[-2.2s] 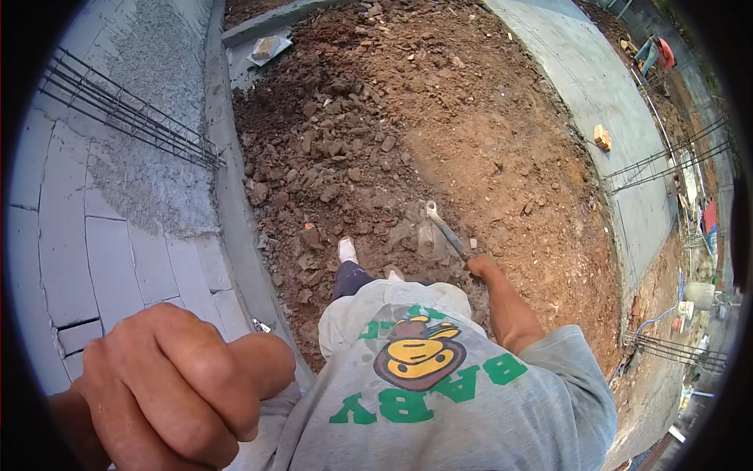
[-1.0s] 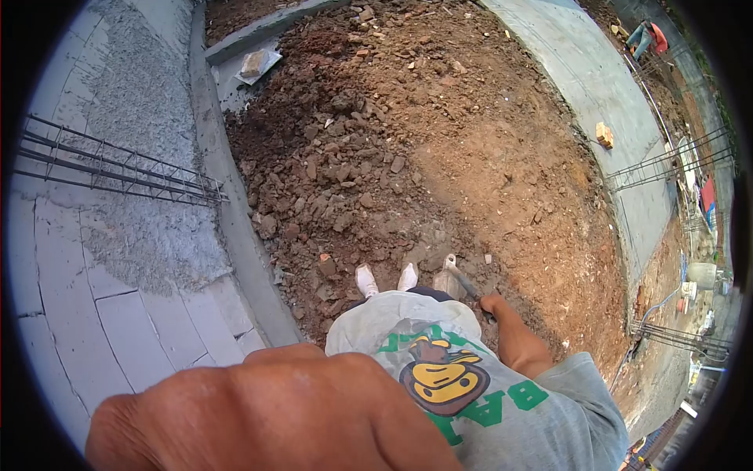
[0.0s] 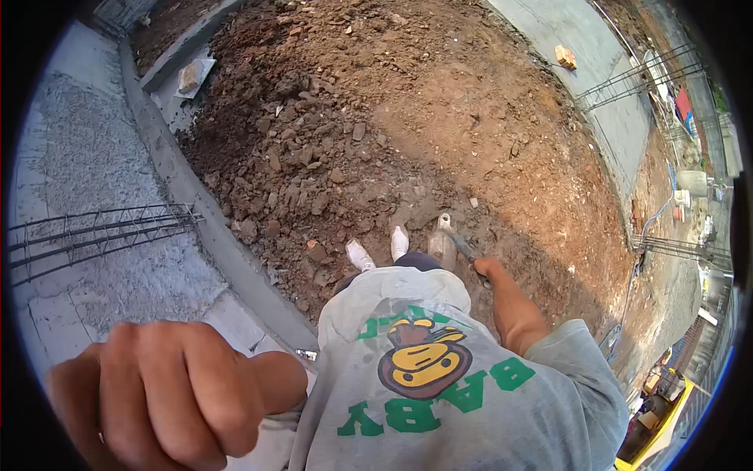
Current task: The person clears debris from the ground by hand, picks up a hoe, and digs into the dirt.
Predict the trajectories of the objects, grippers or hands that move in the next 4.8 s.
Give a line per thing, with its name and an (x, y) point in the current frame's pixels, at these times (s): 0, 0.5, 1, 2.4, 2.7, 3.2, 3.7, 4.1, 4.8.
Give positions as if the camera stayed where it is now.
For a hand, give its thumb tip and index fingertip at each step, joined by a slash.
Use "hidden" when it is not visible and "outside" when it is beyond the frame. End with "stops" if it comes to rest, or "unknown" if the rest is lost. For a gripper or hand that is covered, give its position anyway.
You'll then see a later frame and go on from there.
hoe with blue metal handle: (456, 240) (460, 278) (472, 265) (447, 223) (441, 226) (447, 229) (434, 217) (457, 210) (481, 214)
right hand: (470, 267)/(477, 267) (456, 303)/(462, 306) (463, 288)/(465, 291) (437, 194)/(419, 196) (405, 210)/(392, 210) (385, 246)/(375, 248) (429, 212)/(420, 208) (463, 198)/(456, 200) (485, 198)/(483, 202)

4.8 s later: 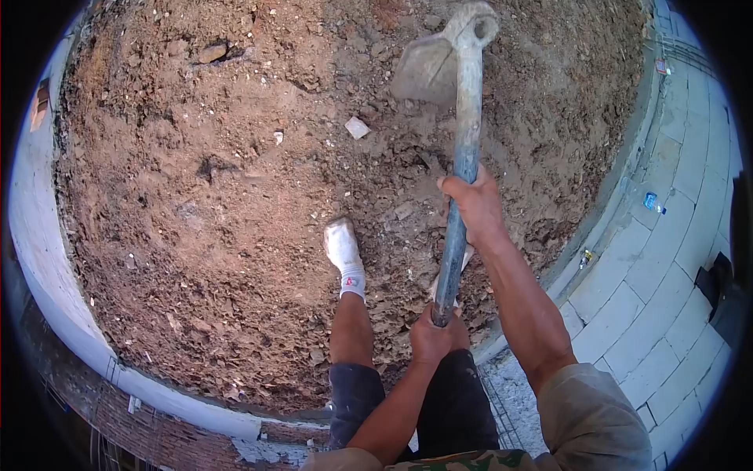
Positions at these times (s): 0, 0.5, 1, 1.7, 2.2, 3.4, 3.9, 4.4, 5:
hoe with blue metal handle: (467, 147) (397, 131) (473, 112) (464, 29) (481, 116) (440, 211) (484, 149) (452, 215) (461, 251)
left hand: (457, 312)/(445, 308) (448, 289)/(440, 299) (462, 280)/(447, 276) (448, 203)/(430, 202) (452, 289)/(441, 280) (460, 340)/(449, 339) (452, 291)/(442, 287) (459, 336)/(450, 334) (446, 379)/(436, 376)
right hand: (442, 179)/(452, 174) (387, 156)/(393, 160) (447, 140)/(456, 136) (437, 30)/(444, 34) (444, 143)/(454, 142) (426, 239)/(433, 236) (459, 177)/(465, 176) (439, 241)/(445, 240) (439, 289)/(445, 281)

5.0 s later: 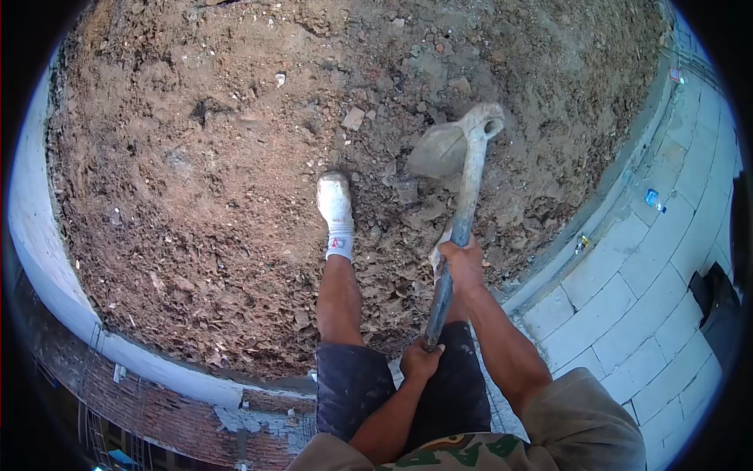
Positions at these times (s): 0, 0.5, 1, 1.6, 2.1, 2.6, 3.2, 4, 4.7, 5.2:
hoe with blue metal handle: (466, 210) (394, 123) (446, 265) (553, 193) (563, 160) hidden outside (516, 40) (554, 36) outside
left hand: (440, 349)/(428, 345) (403, 269)/(389, 273) (434, 374)/(425, 370) (547, 297)/(539, 303) (592, 274)/(585, 281) (580, 44)/(572, 52) (591, 76)/(588, 80) (611, 138)/(610, 143) (617, 156)/(610, 158) (601, 90)/(595, 92)
right hand: (441, 247)/(448, 240) (377, 140)/(377, 147) (441, 297)/(443, 290) (529, 199)/(533, 201) (541, 176)/(544, 178) outside outside (535, 71)/(531, 63) (563, 67)/(562, 62) outside

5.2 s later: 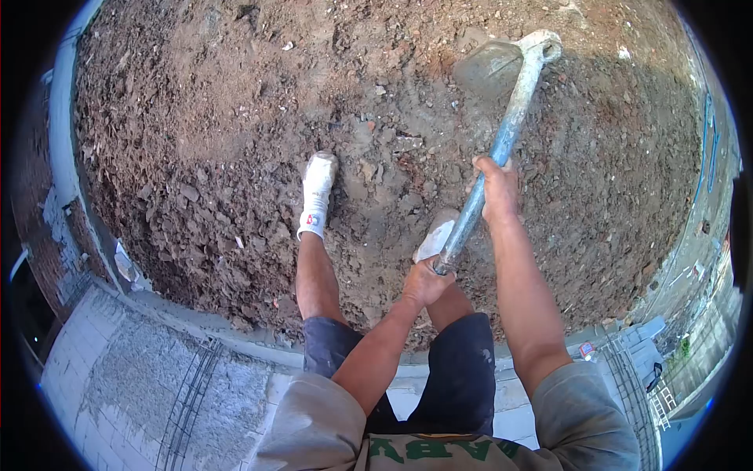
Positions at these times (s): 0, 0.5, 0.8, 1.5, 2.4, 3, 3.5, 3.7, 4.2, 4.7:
hoe with blue metal handle: (506, 139) (475, 193) (539, 141) (388, 96) (281, 128) (284, 222) (273, 293) (322, 317) (310, 302) (328, 341)
left hand: (452, 271)/(446, 268) (456, 324)/(448, 322) (504, 304)/(497, 294) (397, 241)/(396, 234) (301, 291)/(300, 283) (239, 302)/(240, 288) (225, 354)/(223, 347) (251, 345)/(250, 334) (241, 350)/(239, 341) (248, 353)/(247, 345)
right hand: (477, 158)/(484, 156) (454, 230)/(459, 224) (512, 182)/(520, 175) (386, 121)/(396, 124) (253, 165)/(268, 159) (246, 230)/(260, 231) (249, 298)/(254, 299) (286, 315)/(294, 318) (279, 307)/(282, 308) (290, 341)/(295, 342)

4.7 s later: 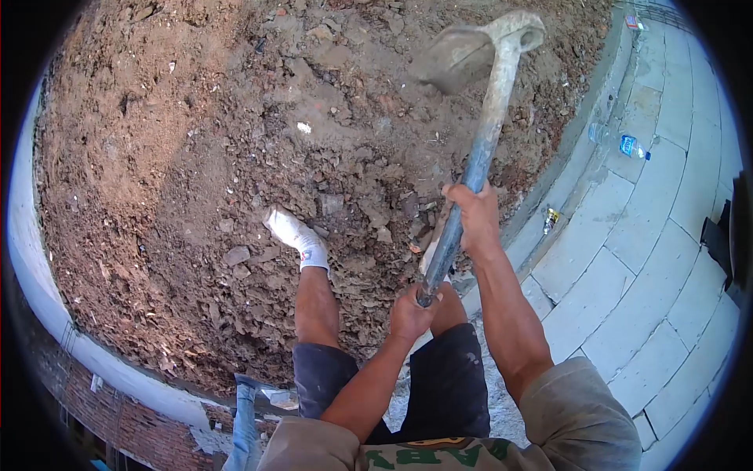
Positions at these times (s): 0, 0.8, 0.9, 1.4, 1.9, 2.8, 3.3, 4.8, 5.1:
hoe with blue metal handle: (482, 151) (480, 141) (462, 109) (443, 159) (441, 105) (416, 64) (427, 204) (489, 134) (453, 186)
left hand: (437, 299)/(428, 294) (426, 275)/(418, 272) (409, 251)/(401, 251) (419, 299)/(408, 296) (400, 213)/(391, 203) (393, 171)/(378, 167) (411, 323)/(398, 317) (478, 243)/(464, 243) (447, 302)/(434, 307)
right hand: (448, 186)/(456, 185) (447, 164)/(452, 163) (427, 134)/(435, 135) (418, 188)/(425, 186) (422, 107)/(421, 115) (394, 68)/(398, 77) (412, 231)/(415, 233) (471, 157)/(472, 164) (434, 221)/(437, 225)

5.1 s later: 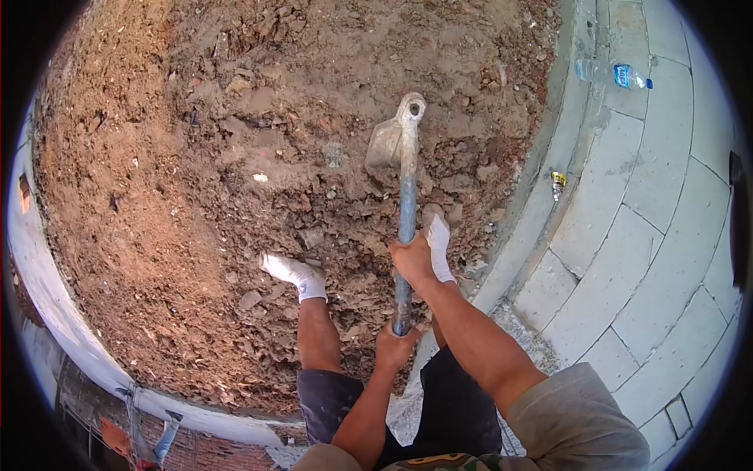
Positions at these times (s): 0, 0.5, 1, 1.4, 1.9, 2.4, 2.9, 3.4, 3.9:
hoe with blue metal handle: (407, 198) (408, 218) (491, 123) (487, 165) (444, 216) (420, 242) (414, 152) (376, 257) (374, 262)
left hand: (423, 325)/(412, 330) (407, 340)/(400, 342) (444, 259)/(434, 258) (446, 301)/(435, 295) (428, 350)/(416, 344) (422, 362)/(410, 359) (402, 287)/(391, 286) (407, 369)/(399, 375) (402, 371)/(397, 375)
right hand: (395, 243)/(403, 243) (390, 241)/(395, 243) (467, 138)/(467, 142) (460, 184)/(464, 181) (419, 246)/(424, 239) (402, 264)/(407, 257) (388, 172)/(396, 173) (368, 275)/(374, 281) (369, 271)/(374, 272)

